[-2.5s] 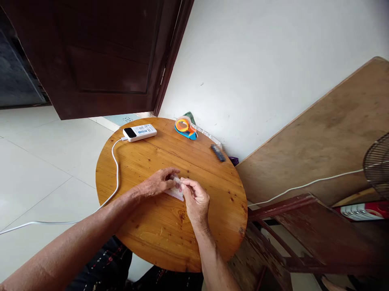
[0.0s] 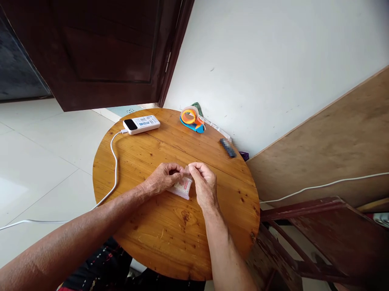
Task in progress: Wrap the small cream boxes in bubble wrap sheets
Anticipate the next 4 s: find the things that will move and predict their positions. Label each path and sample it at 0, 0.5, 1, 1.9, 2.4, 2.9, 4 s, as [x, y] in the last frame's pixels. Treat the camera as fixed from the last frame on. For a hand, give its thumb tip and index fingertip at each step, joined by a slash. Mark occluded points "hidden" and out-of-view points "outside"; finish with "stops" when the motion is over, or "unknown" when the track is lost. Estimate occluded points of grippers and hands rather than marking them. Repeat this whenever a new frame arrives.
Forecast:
right hand: [190, 166]/[188, 169] [194, 178]/[193, 167] [192, 167]/[191, 167] [190, 170]/[187, 172] stops

